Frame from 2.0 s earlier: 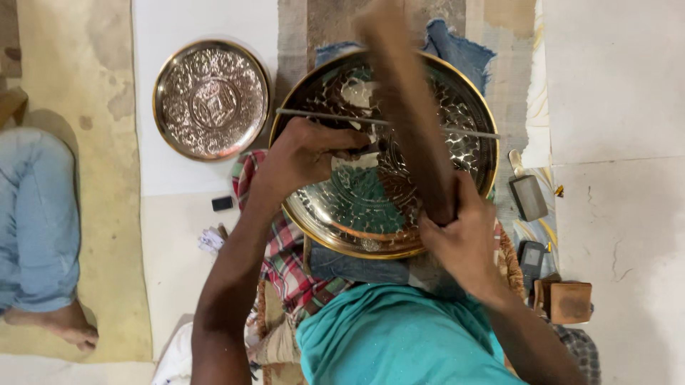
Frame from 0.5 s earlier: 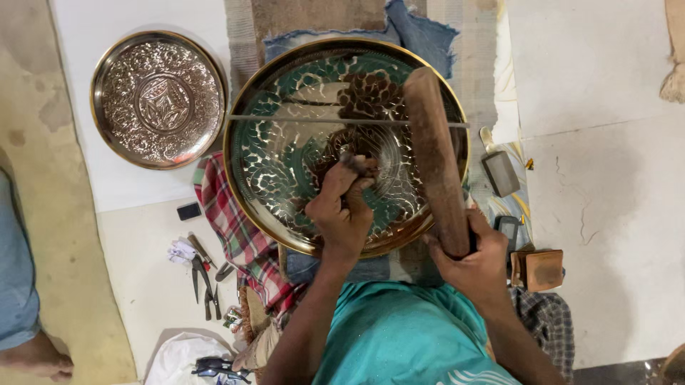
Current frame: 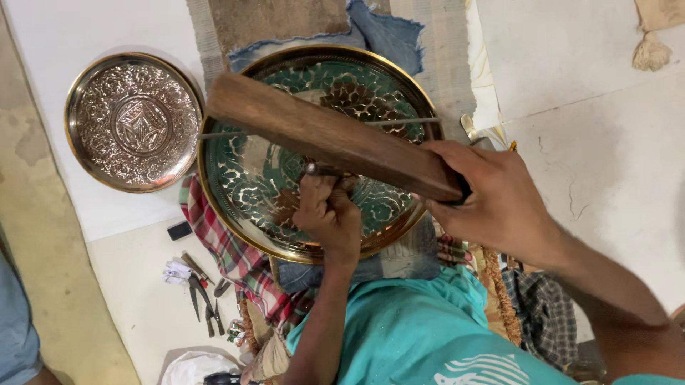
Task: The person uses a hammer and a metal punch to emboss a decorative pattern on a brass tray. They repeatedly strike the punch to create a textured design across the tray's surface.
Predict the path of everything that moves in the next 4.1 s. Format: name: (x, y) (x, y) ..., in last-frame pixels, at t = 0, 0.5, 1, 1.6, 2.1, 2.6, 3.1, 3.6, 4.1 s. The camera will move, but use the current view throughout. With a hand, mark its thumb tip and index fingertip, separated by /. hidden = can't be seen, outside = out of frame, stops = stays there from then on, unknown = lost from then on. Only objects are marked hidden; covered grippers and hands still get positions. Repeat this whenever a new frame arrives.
long wooden mallet stick: (334, 139) (304, 147) (336, 165) (346, 179) (348, 176) (349, 176) (363, 171) (335, 159) (372, 161)
left hand: (333, 188)/(331, 163) (350, 185)/(347, 175) (362, 195)/(351, 187) (362, 185)/(357, 200) (364, 187)/(363, 198) (361, 191)/(362, 201) (370, 192)/(370, 196) (364, 196)/(366, 191) (363, 192)/(372, 197)
right hand: (431, 201)/(422, 147) (469, 182)/(425, 111) (461, 183)/(439, 138) (453, 170)/(453, 146) (467, 173)/(457, 146) (469, 173)/(457, 146) (479, 178)/(471, 148) (478, 191)/(465, 155) (475, 182)/(469, 136)

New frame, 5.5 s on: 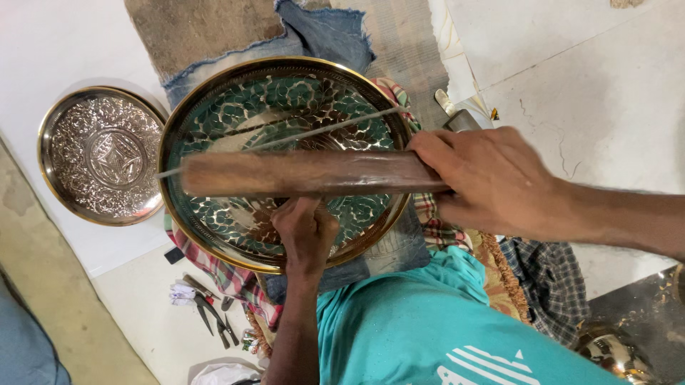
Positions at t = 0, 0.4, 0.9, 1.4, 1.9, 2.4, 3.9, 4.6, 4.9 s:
long wooden mallet stick: (314, 173) (307, 172) (381, 103) (279, 174) (261, 203) (289, 200) (269, 183) (286, 187) (270, 181)
small metal punch: hidden hidden (282, 186) (301, 202) hidden hidden hidden hidden hidden
left hand: (317, 203)/(325, 204) (318, 209)/(320, 214) (298, 187)/(304, 184) (305, 201)/(295, 190) (305, 204)/(311, 205) (310, 208)/(317, 209) (311, 214)/(320, 204) (308, 204)/(311, 200) (311, 202)/(317, 193)
right hand: (446, 185)/(422, 157) (424, 208)/(414, 167) (386, 211)/(395, 183) (406, 211)/(375, 162) (419, 211)/(396, 171) (416, 194)/(390, 164) (418, 201)/(406, 173) (425, 196)/(407, 158) (421, 193)/(409, 162)

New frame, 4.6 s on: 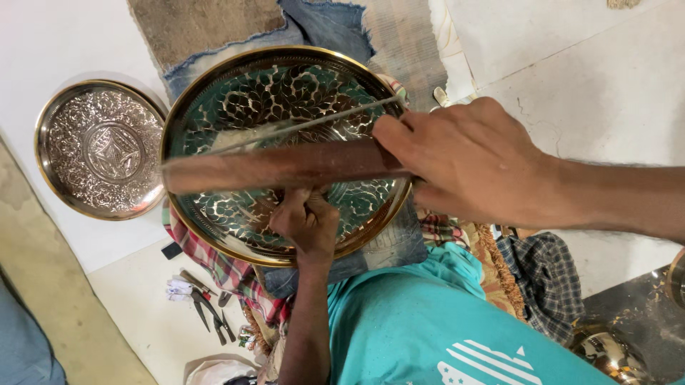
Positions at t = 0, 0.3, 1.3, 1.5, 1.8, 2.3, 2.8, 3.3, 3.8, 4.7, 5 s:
long wooden mallet stick: (287, 167) (271, 161) (295, 147) (297, 105) (304, 120) (285, 146) (290, 148) (307, 106) (317, 143) (373, 85) (341, 110)
small metal punch: hidden hidden (318, 179) (284, 170) (317, 169) (305, 182) (301, 183) (314, 169) (305, 180) (318, 164) (309, 167)
left hand: (308, 191)/(310, 186) (311, 187)/(317, 178) (312, 186)/(318, 171) (290, 179)/(300, 173) (296, 192)/(305, 160) (291, 190)/(294, 168) (292, 195)/(293, 166) (293, 196)/(299, 160) (289, 188)/(301, 157) (287, 187)/(306, 157) (281, 187)/(300, 155)
right hand: (423, 178)/(406, 139) (419, 175)/(408, 143) (436, 169)/(425, 139) (382, 194)/(392, 167) (382, 198)/(385, 167) (412, 186)/(400, 146) (398, 193)/(390, 156) (384, 183)/(387, 150) (415, 192)/(398, 154) (410, 190)/(413, 165) (384, 186)/(390, 168)

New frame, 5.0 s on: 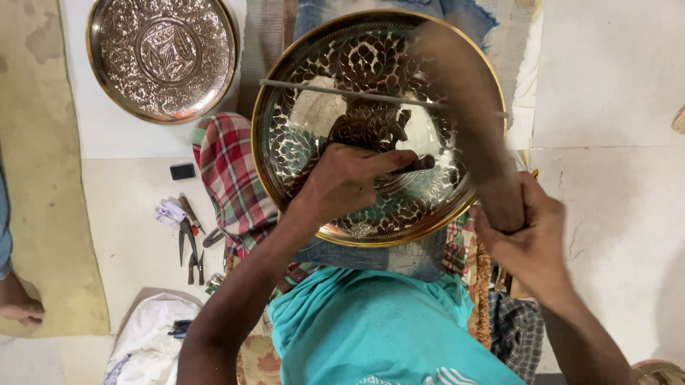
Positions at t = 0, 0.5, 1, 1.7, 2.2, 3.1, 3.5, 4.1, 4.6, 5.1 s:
long wooden mallet stick: (476, 126) (446, 148) (558, 154) (455, 180) (490, 192) (523, 204) (537, 210) (485, 199) (449, 200) (493, 216)
small metal punch: (414, 165) (410, 167) (412, 169) (402, 170) (404, 172) (402, 176) (402, 178) (404, 182) stops
left hand: (372, 170)/(416, 150) (369, 166)/(414, 156) (365, 168)/(411, 159) (360, 166)/(409, 162) (357, 166)/(411, 161) (352, 170)/(406, 166) (352, 174)/(404, 169) (351, 179)/(402, 171) (351, 182)/(401, 175) (355, 185)/(406, 172)
right hand: (484, 213)/(496, 200) (475, 229)/(485, 209) (465, 231)/(483, 217) (455, 251)/(467, 229) (448, 247)/(468, 233) (448, 253)/(465, 242) (445, 251)/(458, 247) (451, 254)/(468, 240) (451, 264)/(471, 246) (464, 260)/(484, 241)

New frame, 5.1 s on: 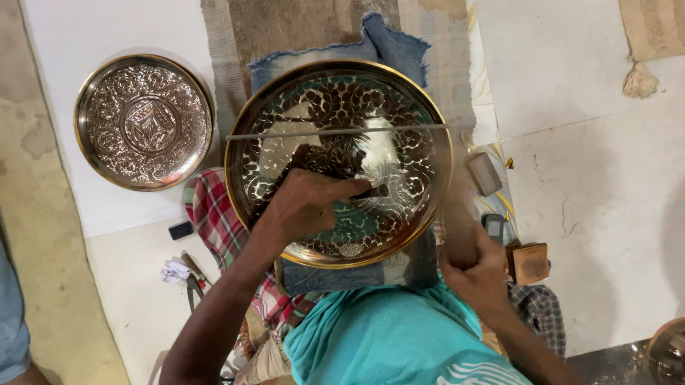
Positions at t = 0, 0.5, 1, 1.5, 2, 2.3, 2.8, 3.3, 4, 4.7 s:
long wooden mallet stick: (458, 203) (417, 190) (409, 144) (316, 114) (314, 172) (288, 166) (321, 174) (329, 175) (340, 176) (339, 159)
small metal punch: (371, 192) (361, 181) (337, 176) (337, 188) (333, 198) (334, 204) (334, 199) (336, 201) (334, 199) (339, 193)
left hand: (328, 201)/(367, 180) (334, 186)/(357, 170) (331, 183)/(335, 166) (332, 197)/(339, 182) (328, 204)/(328, 187) (329, 208)/(330, 182) (325, 205)/(335, 182) (327, 198)/(340, 193) (319, 206)/(334, 193) (317, 207)/(334, 184)
right hand: (442, 248)/(456, 228) (444, 252)/(456, 228) (417, 233)/(435, 207) (431, 209)/(428, 170) (448, 212)/(423, 162) (430, 232)/(420, 181) (446, 216)/(419, 172) (454, 210)/(441, 184) (458, 222)/(442, 186) (437, 229)/(435, 190)

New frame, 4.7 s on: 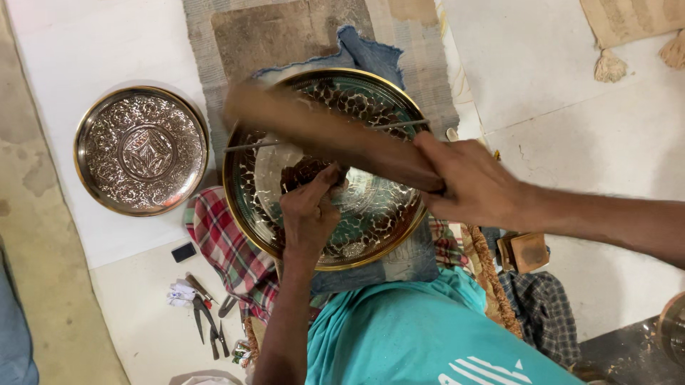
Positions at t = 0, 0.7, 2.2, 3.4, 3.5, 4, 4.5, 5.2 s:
long wooden mallet stick: (335, 139) (342, 124) (323, 115) (329, 108) (322, 161) (321, 152) (434, 141) (442, 86)
small metal punch: (338, 176) (337, 176) (327, 180) (327, 183) (324, 189) (327, 186) (335, 159) (374, 157)
left hand: (318, 191)/(333, 168) (316, 187)/(330, 177) (308, 195)/(322, 178) (304, 199)/(321, 174) (304, 196)/(318, 182) (306, 199)/(322, 176) (348, 165)/(354, 160) (354, 172)/(372, 149)
right hand: (431, 194)/(425, 158) (427, 185)/(424, 154) (407, 191)/(405, 155) (406, 181)/(399, 143) (419, 201)/(403, 163) (411, 203)/(400, 169) (401, 232)/(412, 214) (449, 169)/(459, 151)

